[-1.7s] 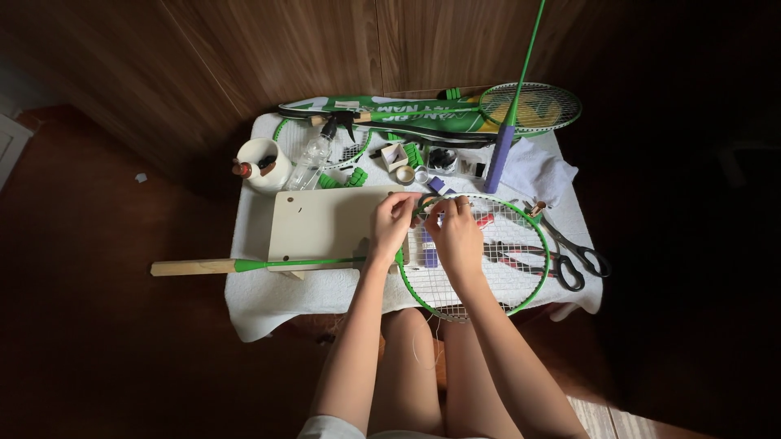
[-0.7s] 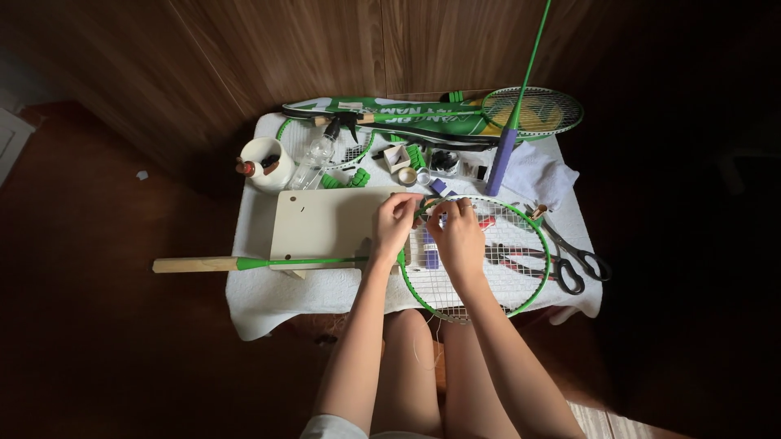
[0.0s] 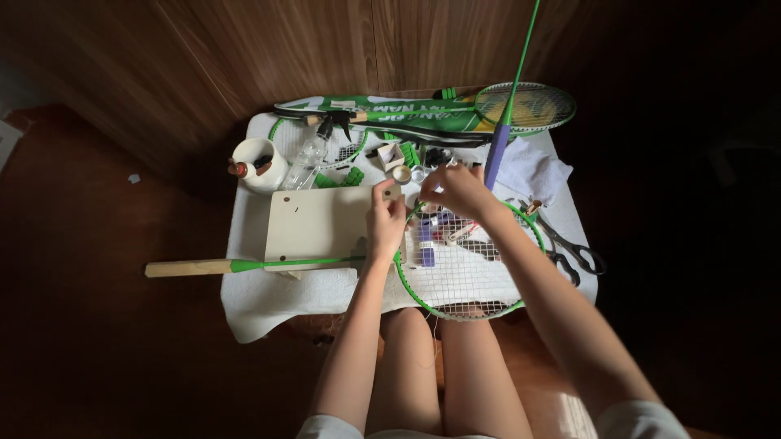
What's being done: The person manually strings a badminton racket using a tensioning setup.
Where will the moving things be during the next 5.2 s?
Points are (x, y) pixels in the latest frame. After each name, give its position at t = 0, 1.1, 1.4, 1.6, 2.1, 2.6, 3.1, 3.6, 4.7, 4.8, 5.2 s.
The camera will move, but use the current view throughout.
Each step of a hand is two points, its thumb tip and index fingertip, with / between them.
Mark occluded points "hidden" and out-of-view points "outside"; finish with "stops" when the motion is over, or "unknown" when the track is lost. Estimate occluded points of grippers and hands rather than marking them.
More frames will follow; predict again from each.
thin white racket string: (419, 202) (426, 160) (469, 120) (504, 81) (415, 198) (413, 180) (424, 188) (411, 178) (366, 207) (366, 208) (401, 193)
left hand: (404, 198)/(393, 180) (413, 194)/(414, 208) (413, 194)/(414, 209) (413, 196)/(414, 209) (411, 197)/(412, 211) (411, 201)/(412, 213) (422, 175)/(428, 185) (405, 166)/(412, 177) (332, 216)/(357, 216) (339, 219)/(360, 214) (400, 206)/(375, 170)
right hand: (423, 193)/(425, 190) (429, 116)/(432, 125) (465, 64)/(461, 67) (472, 74)/(473, 62) (417, 200)/(417, 191) (426, 174)/(425, 177) (499, 203)/(509, 184) (520, 245)/(514, 244) (513, 285)/(519, 246) (536, 245)/(548, 213) (409, 200)/(400, 186)

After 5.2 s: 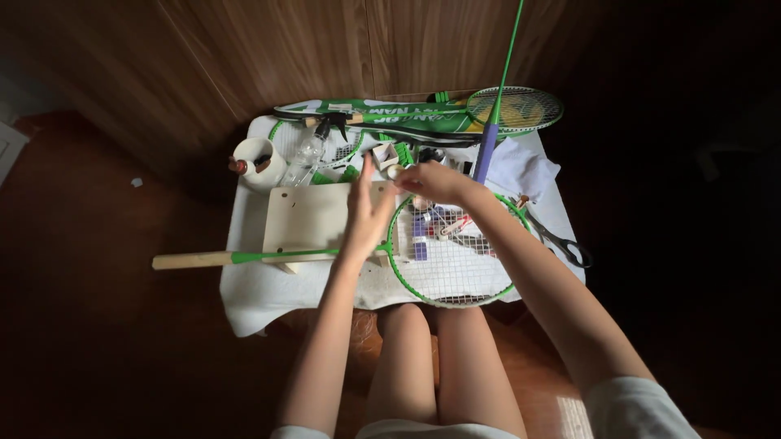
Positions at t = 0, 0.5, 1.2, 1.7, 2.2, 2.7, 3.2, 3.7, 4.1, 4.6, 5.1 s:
thin white racket string: (394, 182) (402, 183) (400, 173) (409, 201) (412, 221) (412, 209) (412, 201) (412, 195) (416, 187) (413, 173) (428, 251)
left hand: (393, 192)/(370, 159) (394, 208)/(392, 220) (394, 210)/(390, 221) (399, 175)/(402, 176) (391, 175)/(398, 184) (391, 177)/(396, 186) (392, 177)/(399, 187) (391, 177)/(399, 187) (384, 169)/(393, 186) (387, 173)/(396, 175) (410, 245)/(418, 229)
right hand: (402, 190)/(394, 177) (391, 191)/(387, 194) (394, 145)/(388, 147) (437, 234)/(423, 234) (439, 250)/(422, 252) (431, 229)/(416, 227) (435, 208)/(419, 209) (435, 193)/(422, 187) (444, 179)/(457, 191) (441, 172)/(442, 172) (453, 279)/(431, 273)

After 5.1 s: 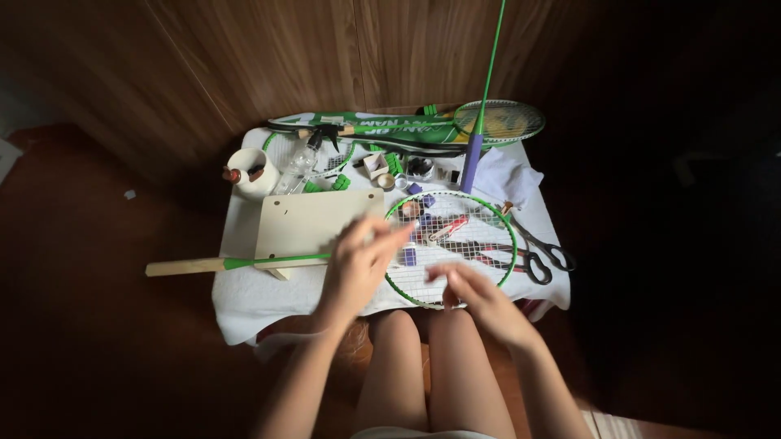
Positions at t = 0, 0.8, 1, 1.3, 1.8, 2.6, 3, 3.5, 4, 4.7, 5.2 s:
thin white racket string: (422, 254) (413, 360) (409, 358) (415, 342) (410, 188) (400, 190) (400, 195) (401, 197) (401, 196) (401, 197) (406, 156)
left hand: (405, 247)/(412, 232) (397, 386)/(394, 373) (387, 392)/(384, 378) (413, 417)/(415, 406) (404, 389)/(404, 369) (399, 319)/(407, 313) (397, 251)/(413, 240) (391, 228)/(409, 211) (382, 225)/(406, 206) stops
right hand: (447, 280)/(426, 275) (426, 373)/(417, 362) (434, 363)/(420, 347) (424, 408)/(406, 398) (422, 185)/(411, 186) (399, 190)/(396, 182) (398, 188)/(391, 184) (401, 188)/(392, 185) (401, 191)/(393, 192) (400, 201)/(399, 199) (427, 144)/(422, 130)

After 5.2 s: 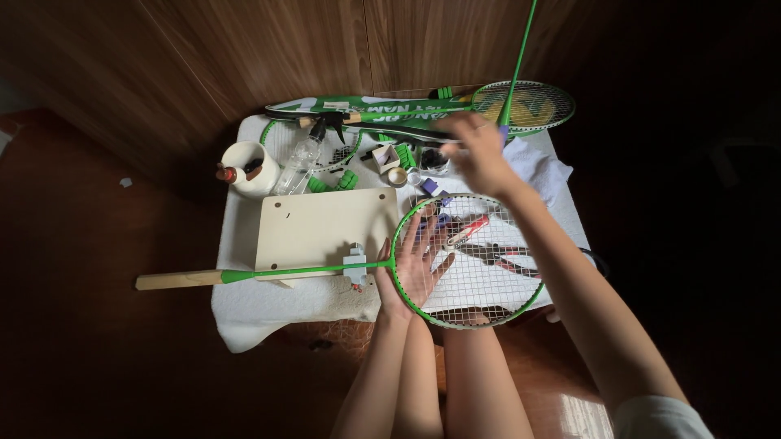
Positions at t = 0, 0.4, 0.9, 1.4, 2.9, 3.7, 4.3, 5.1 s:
thin white racket string: (417, 160) (415, 172) (427, 169) (415, 206) (429, 168) stops
left hand: (386, 240)/(417, 214) (387, 238)/(416, 212) (382, 239)/(415, 215) (376, 239)/(417, 216) (366, 249)/(411, 230) stops
right hand: (441, 147)/(436, 128) (544, 140)/(538, 129) (473, 167)/(462, 158) (412, 202)/(407, 202) (419, 229)/(409, 226) (419, 227)/(407, 219) (415, 235)/(406, 227) (409, 238)/(406, 228)

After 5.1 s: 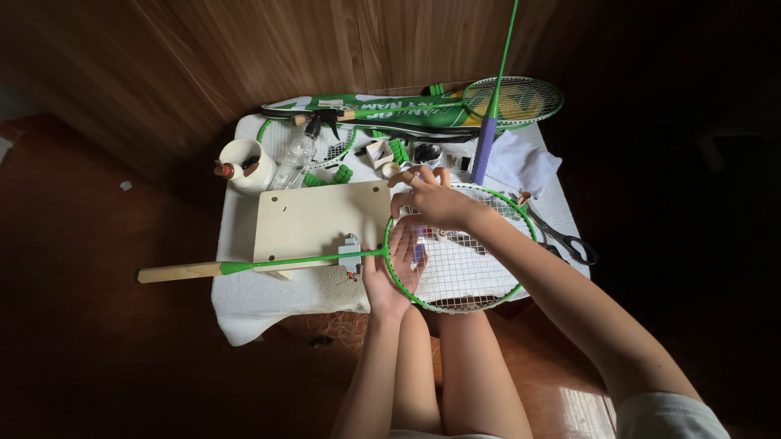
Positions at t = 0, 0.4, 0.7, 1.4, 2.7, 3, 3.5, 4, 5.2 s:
thin white racket string: (421, 152) (419, 148) (421, 144) (418, 138) (420, 138) (417, 136) (416, 137) (406, 133) (406, 135)
left hand: (362, 242)/(401, 224) (363, 246)/(398, 227) (365, 243)/(396, 228) (365, 244)/(403, 231) (365, 252)/(403, 234) (363, 256)/(400, 236) (362, 255)/(397, 240) (361, 255)/(397, 239) (363, 261)/(404, 244)
right hand: (401, 225)/(398, 216) (405, 227)/(395, 230) (401, 227)/(396, 226) (402, 236)/(389, 219) (405, 240)/(388, 220) (405, 237)/(388, 224) (400, 239)/(394, 231) (401, 245)/(396, 243) (404, 251)/(393, 236)

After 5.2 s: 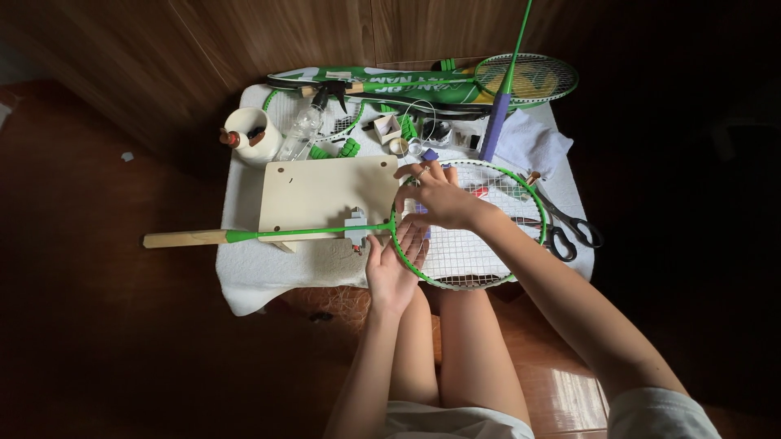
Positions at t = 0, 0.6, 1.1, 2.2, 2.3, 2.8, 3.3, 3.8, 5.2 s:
thin white racket string: (417, 106) (416, 103) (413, 103) (415, 109) (413, 112) (409, 121) (406, 234) stops
left hand: (369, 234)/(409, 219) (369, 239)/(406, 222) (371, 239)/(407, 225) (401, 232)/(408, 232) (400, 234)/(405, 234) (391, 250)/(397, 241) (378, 248)/(396, 240) stops
right hand: (410, 225)/(399, 210) (412, 225)/(402, 221) (410, 228)/(400, 220) (414, 234)/(397, 204) (423, 239)/(414, 210) (465, 269)/(464, 253) (408, 234)/(400, 228) (420, 232)/(404, 223) (411, 241)/(404, 232)

